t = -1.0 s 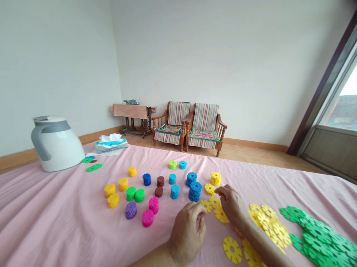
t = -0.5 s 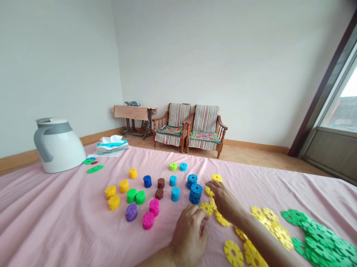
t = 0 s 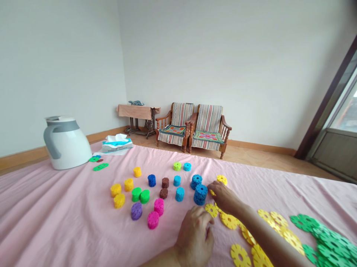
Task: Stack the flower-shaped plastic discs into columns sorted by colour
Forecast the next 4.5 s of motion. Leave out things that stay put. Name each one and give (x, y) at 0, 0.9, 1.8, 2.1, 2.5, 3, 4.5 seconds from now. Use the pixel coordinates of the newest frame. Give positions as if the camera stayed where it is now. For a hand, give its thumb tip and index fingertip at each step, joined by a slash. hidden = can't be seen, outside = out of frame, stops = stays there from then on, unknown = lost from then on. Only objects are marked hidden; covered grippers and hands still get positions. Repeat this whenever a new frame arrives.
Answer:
yellow flower disc: (211, 211) (212, 211) (217, 190) stops
yellow flower disc: (220, 206) (220, 206) (220, 206) (220, 206) (220, 206) (220, 206) (217, 190)
left hand: (205, 233)/(215, 228) (199, 230)/(211, 227) (200, 229)/(210, 228) stops
right hand: (214, 195)/(208, 194) (217, 215)/(208, 208) (222, 188)/(223, 192) (222, 191)/(222, 195) (225, 193)/(224, 195) (230, 204)/(223, 203) (221, 188)/(222, 192)

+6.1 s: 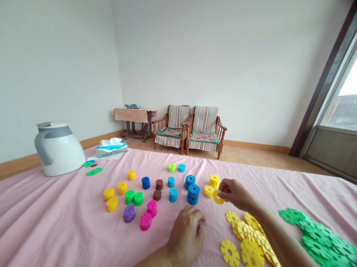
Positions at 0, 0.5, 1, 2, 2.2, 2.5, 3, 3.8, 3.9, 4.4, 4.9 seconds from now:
yellow flower disc: (219, 197) (209, 190) stops
left hand: (195, 229)/(206, 226) (208, 225)/(216, 219) (214, 226)/(208, 194) (216, 223)/(214, 198) (216, 225)/(213, 199) (215, 226)/(213, 199) (217, 225)/(219, 204) (228, 219)/(226, 198) (227, 220)/(226, 199) (227, 223)/(223, 198) (223, 225)/(225, 202)
right hand: (221, 197)/(221, 195) (233, 201)/(231, 202) (220, 196)/(213, 187) (218, 197)/(210, 186) (220, 194)/(216, 196) (221, 194)/(217, 197) (226, 192)/(221, 195) (240, 202)/(235, 204) (240, 202)/(235, 204) (239, 206)/(233, 207) (241, 204)/(233, 203)

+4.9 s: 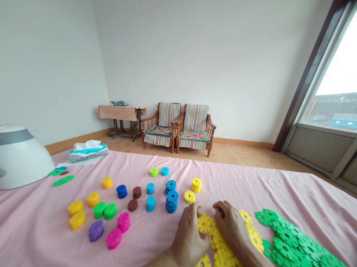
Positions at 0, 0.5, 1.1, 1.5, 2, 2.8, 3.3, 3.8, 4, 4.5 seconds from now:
yellow flower disc: hidden (203, 217) (206, 218) (214, 215) (190, 196) (188, 196) (188, 196) (188, 196) hidden hidden
yellow flower disc: hidden hidden hidden (206, 222) (206, 222) (206, 222) (205, 221) (197, 202) (189, 194) (189, 195)
left hand: (200, 236)/(203, 211) (201, 226)/(198, 196) (202, 226)/(205, 203) (184, 256)/(188, 266) (182, 263)/outside (182, 263)/outside stops
right hand: (220, 211)/(213, 210) (212, 227)/(200, 211) (215, 221)/(207, 209) (218, 209)/(215, 211) (197, 195)/(197, 197) (197, 195)/(197, 197) (208, 230)/(206, 219) (201, 202)/(202, 203) (194, 194)/(196, 194) (196, 194)/(196, 195)

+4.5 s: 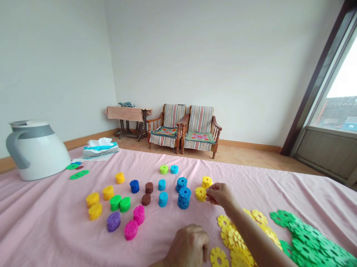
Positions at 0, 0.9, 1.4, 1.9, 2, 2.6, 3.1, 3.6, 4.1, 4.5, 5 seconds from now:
yellow flower disc: hidden (228, 236) (228, 236) (204, 192) (202, 190) (201, 192) (201, 192) (201, 192) hidden hidden hidden
yellow flower disc: (224, 222) (224, 222) (224, 222) (224, 222) (224, 222) (224, 222) (224, 222) (225, 220) (202, 190) stops
left hand: (201, 257)/(201, 261) (191, 241)/(201, 246) stops
right hand: (207, 191)/(208, 191) (233, 241)/(228, 228) (235, 247)/(227, 229) (210, 191)/(213, 193) (207, 189)/(210, 190) (207, 190)/(209, 192) (219, 201)/(218, 201) (230, 229)/(227, 217) (207, 189)/(210, 191) (205, 188)/(207, 188) (209, 190)/(211, 191)

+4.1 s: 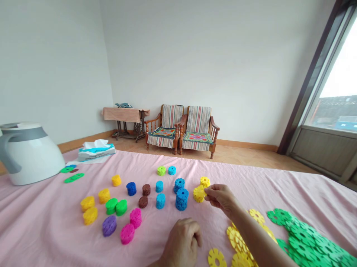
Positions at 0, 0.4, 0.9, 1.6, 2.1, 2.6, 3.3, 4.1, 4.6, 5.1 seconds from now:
yellow flower disc: (216, 259) (216, 259) (216, 259) (216, 259) (216, 259) (216, 259) (216, 259) (220, 264) (206, 198) hidden
left hand: (190, 245)/(199, 250) (189, 247)/(198, 250) (190, 246)/(199, 251) (206, 223)/(198, 191) (206, 214)/(196, 189) (207, 214)/(199, 189) (208, 217)/(199, 187) outside/(219, 261) (208, 210)/(209, 200) unknown
right hand: (205, 189)/(208, 191) (203, 188)/(205, 189) (207, 190)/(209, 191) (213, 199)/(206, 192) (211, 201)/(203, 191) (211, 202)/(203, 192) (212, 202)/(203, 191) (229, 194)/(224, 193) stops

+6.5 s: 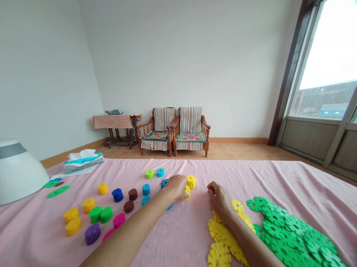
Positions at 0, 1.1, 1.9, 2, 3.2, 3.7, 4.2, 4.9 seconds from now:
yellow flower disc: hidden (196, 209) (191, 222) (191, 222) (185, 188) stops
left hand: (187, 196)/(186, 190) (185, 232)/(191, 210) (192, 233)/(196, 216) (191, 233)/(195, 218) (186, 194)/(185, 187) (187, 194)/(185, 188) (192, 224)/(195, 221) (191, 239)/(197, 228)
right hand: (212, 191)/(208, 190) (198, 208)/(199, 206) (193, 217)/(191, 208) (192, 217)/(190, 209) (212, 190)/(210, 190) (212, 190)/(210, 192) (217, 215)/(214, 207) (210, 223)/(209, 220)

